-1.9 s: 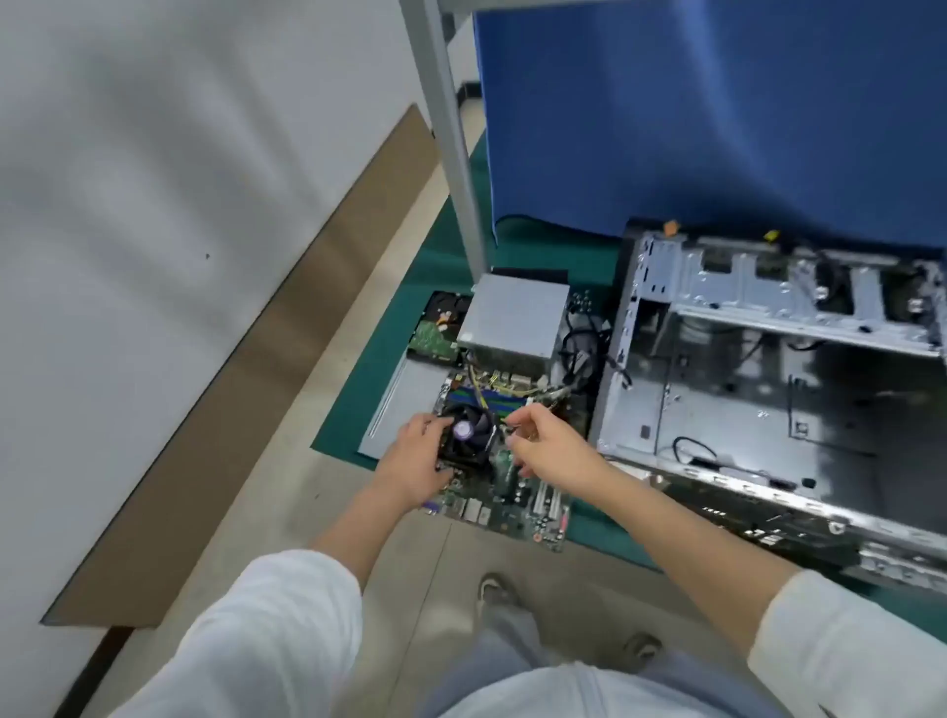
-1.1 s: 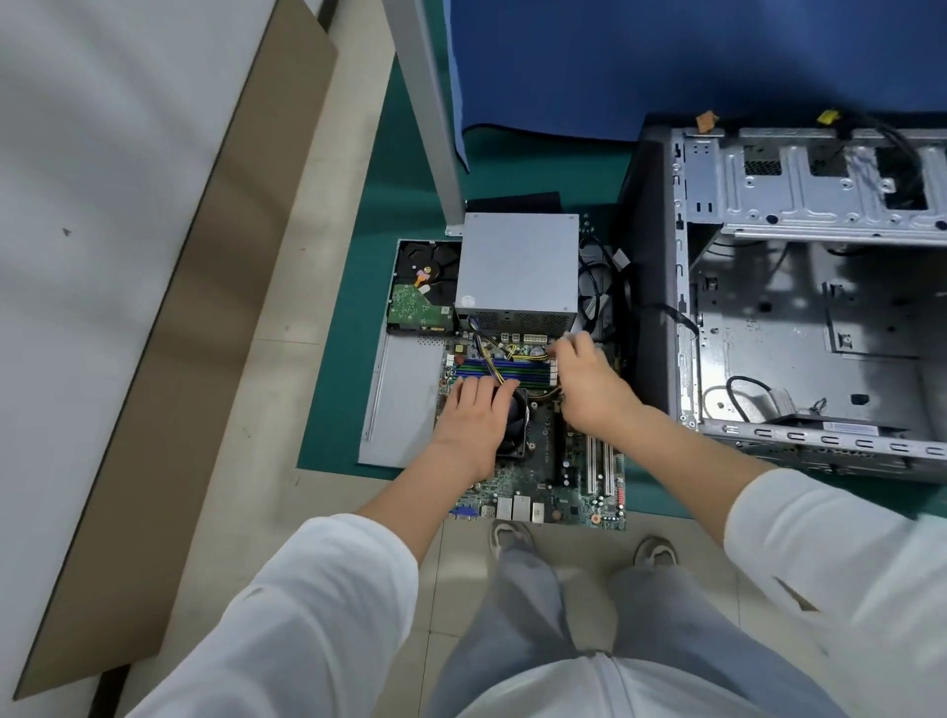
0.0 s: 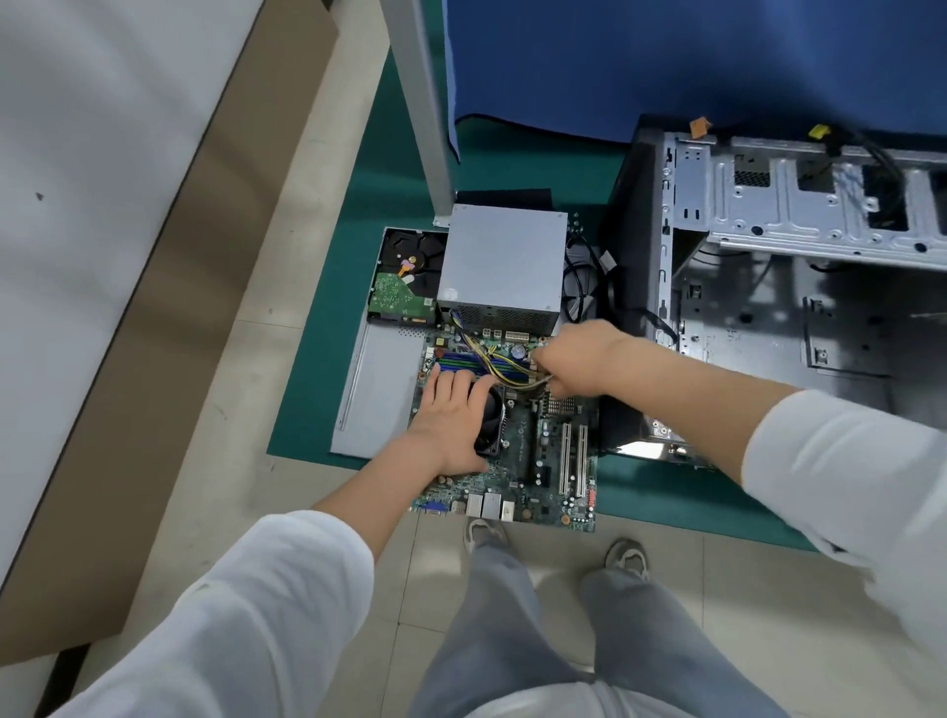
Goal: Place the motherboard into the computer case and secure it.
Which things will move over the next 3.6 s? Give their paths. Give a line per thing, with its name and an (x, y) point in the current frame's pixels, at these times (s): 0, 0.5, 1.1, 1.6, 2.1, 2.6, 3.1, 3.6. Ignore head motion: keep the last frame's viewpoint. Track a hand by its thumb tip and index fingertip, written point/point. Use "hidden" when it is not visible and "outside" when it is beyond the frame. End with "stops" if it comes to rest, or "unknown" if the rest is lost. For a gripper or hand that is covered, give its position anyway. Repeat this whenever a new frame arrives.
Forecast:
green motherboard with CPU fan: (507, 434) (505, 437) (492, 492) (497, 477) (743, 424) outside outside outside
yellow and black power supply cables: (506, 370) (516, 346) (509, 352) (532, 355) (559, 358) (592, 361) stops
left hand: (490, 464)/(490, 372) (487, 464)/(502, 374) (482, 499)/(492, 389) (487, 497)/(502, 338) (801, 439)/(771, 253) outside/(928, 329) (929, 465)/(878, 340) (928, 413)/(810, 292)
right hand: (549, 375)/(542, 355) (587, 323)/(571, 325) (584, 328)/(567, 330) (558, 327)/(559, 339) (775, 258)/(762, 273) (918, 350)/(898, 352) (940, 458)/(845, 351) (893, 453)/(833, 344)

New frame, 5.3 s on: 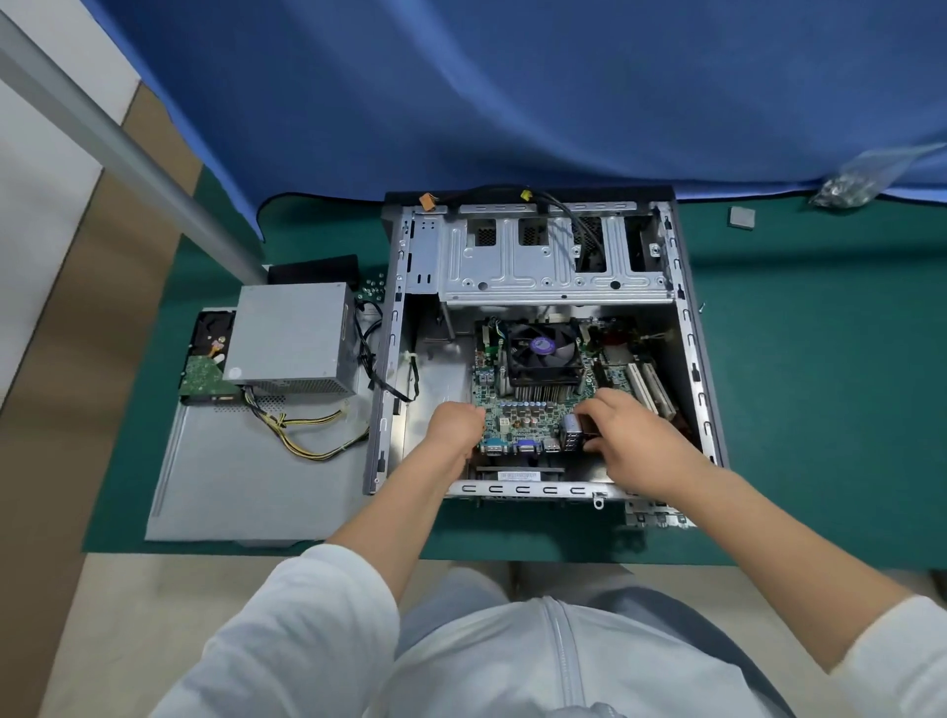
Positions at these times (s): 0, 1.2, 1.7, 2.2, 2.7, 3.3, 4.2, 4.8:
green motherboard with CPU fan: (570, 388) (560, 382) (554, 365) (558, 367) (558, 367) (558, 366) (555, 388) (555, 393)
thin black case fan cable: (480, 450) (480, 450) (486, 448) (490, 456) (536, 439) (501, 435) (502, 418) (503, 420)
left hand: (477, 415)/(479, 415) (459, 423)/(462, 424) (480, 445)/(469, 447) (515, 421)/(498, 430) (548, 426)/(518, 406) (498, 416)/(501, 408) (498, 415)/(503, 395) (499, 415)/(504, 398)
right hand: (595, 439)/(571, 405) (582, 435)/(571, 412) (576, 415)/(572, 392) (548, 447)/(544, 437) (563, 460)/(538, 453) (570, 413)/(560, 387) (539, 421)/(542, 341) (538, 414)/(527, 339)

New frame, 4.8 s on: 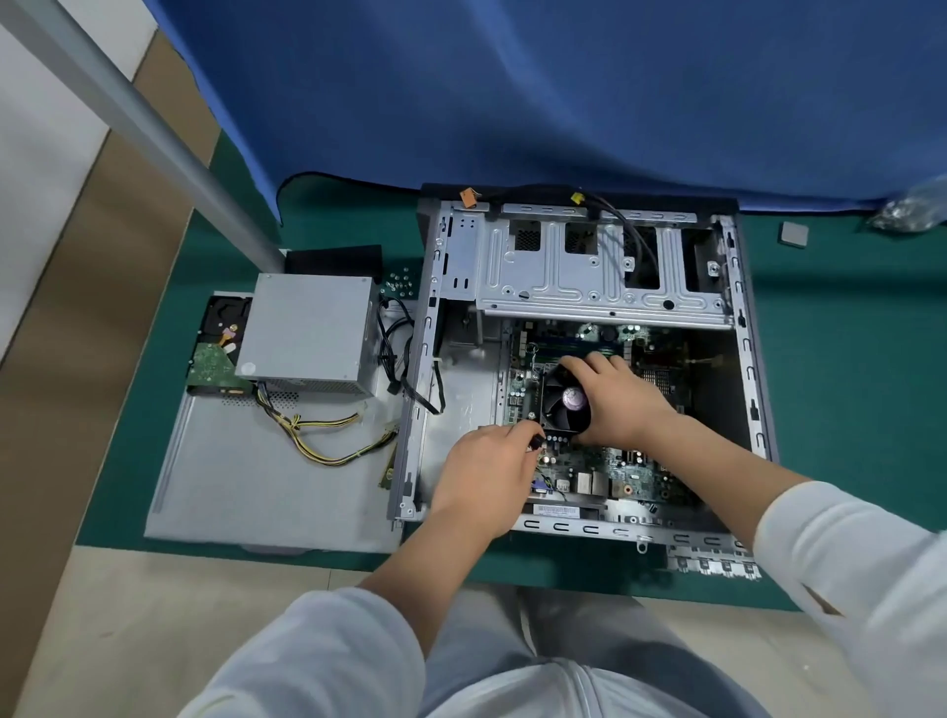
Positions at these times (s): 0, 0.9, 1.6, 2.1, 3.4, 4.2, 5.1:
thin black case fan cable: (536, 441) (533, 442) (535, 442) (534, 440) (508, 437) stops
left hand: (537, 439)/(541, 420) (537, 441)/(542, 429) (536, 442)/(542, 430) (537, 440)/(540, 428) (424, 380)/(402, 377) stops
right hand: (569, 435)/(563, 352) (567, 462)/(551, 373) (573, 463)/(554, 376) (572, 462)/(550, 373) (555, 464)/(552, 382) (557, 464)/(544, 377) (557, 457)/(539, 369)

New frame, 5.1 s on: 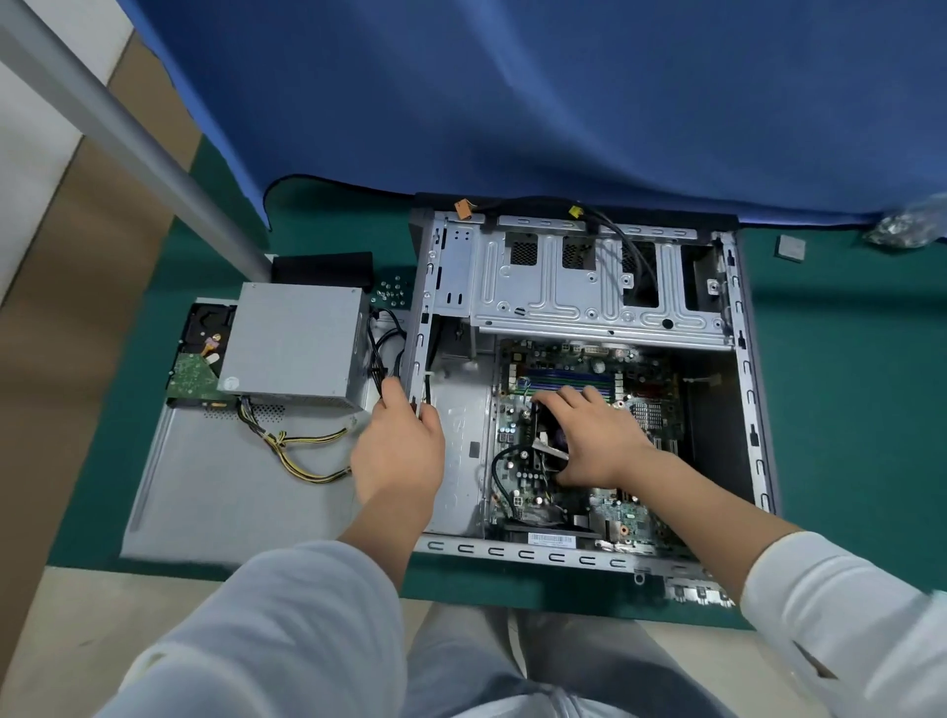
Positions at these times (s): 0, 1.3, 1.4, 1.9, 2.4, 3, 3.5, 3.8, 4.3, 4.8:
right hand: (551, 477)/(534, 386) (551, 486)/(534, 395) (556, 488)/(539, 397) (559, 491)/(541, 400) (556, 490)/(539, 399) (553, 488)/(536, 394) (552, 493)/(542, 402) (550, 489)/(544, 408) (548, 489)/(545, 407) (563, 494)/(543, 397)

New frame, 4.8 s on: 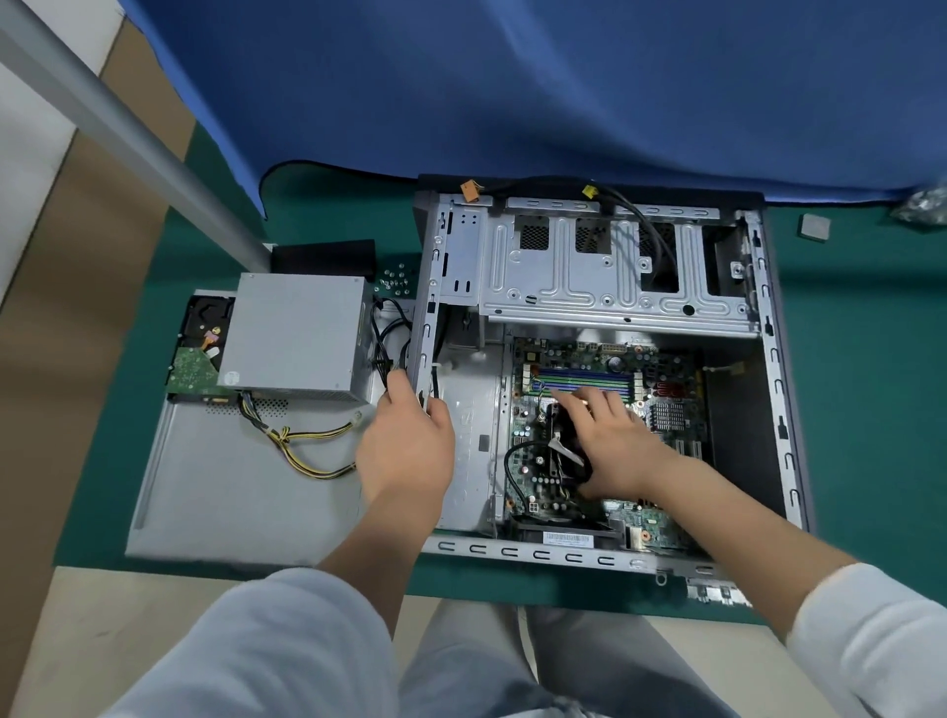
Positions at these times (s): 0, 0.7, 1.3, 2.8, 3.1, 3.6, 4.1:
slim silver screwdriver: hidden hidden hidden (783, 406) (774, 374) (447, 319) (455, 260)
left hand: (419, 396)/(398, 387) (419, 398)/(400, 391) (426, 395)/(402, 390) (636, 465)/(622, 471) (635, 465)/(634, 454) (353, 381)/(361, 361) (366, 269)/(373, 268)
right hand: (577, 488)/(555, 388) (585, 484)/(577, 380) (599, 469)/(584, 386) (775, 422)/(776, 431) (773, 388)/(762, 352) (413, 352)/(429, 310) (431, 274)/(442, 262)

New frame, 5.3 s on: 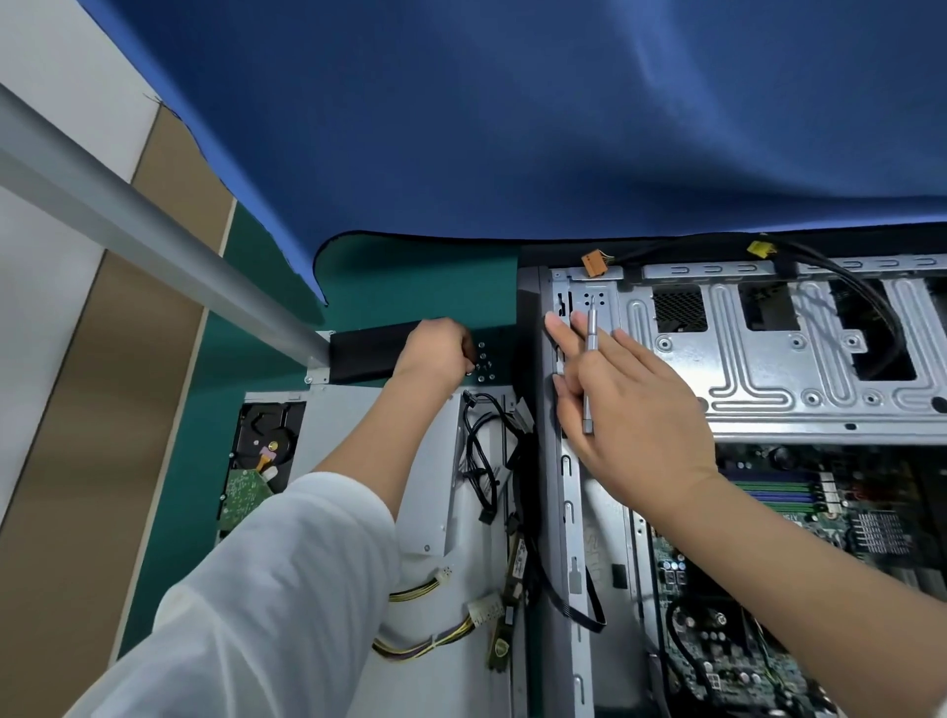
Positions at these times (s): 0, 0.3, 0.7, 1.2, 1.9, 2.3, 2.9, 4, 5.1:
slim silver screwdriver: (589, 370) (589, 369) (591, 371) (588, 371) (588, 367) (838, 496) outside outside (931, 584)
small silver screw: hidden hidden hidden hidden hidden (703, 498) (822, 581) (820, 566) (795, 547)
left hand: (464, 362)/(467, 357) (467, 359)/(467, 357) (449, 352)/(461, 343) (463, 380)/(468, 374) (489, 347)/(492, 339) (694, 493)/(723, 511) (817, 595)/(842, 581) (805, 576)/(820, 564) (781, 550)/(801, 539)
right hand: (561, 384)/(567, 381) (563, 382)/(565, 362) (563, 384)/(567, 371) (560, 384)/(568, 390) (545, 375)/(565, 391) (867, 447)/(818, 497) outside (932, 596)/(914, 592) (919, 577)/(896, 572)

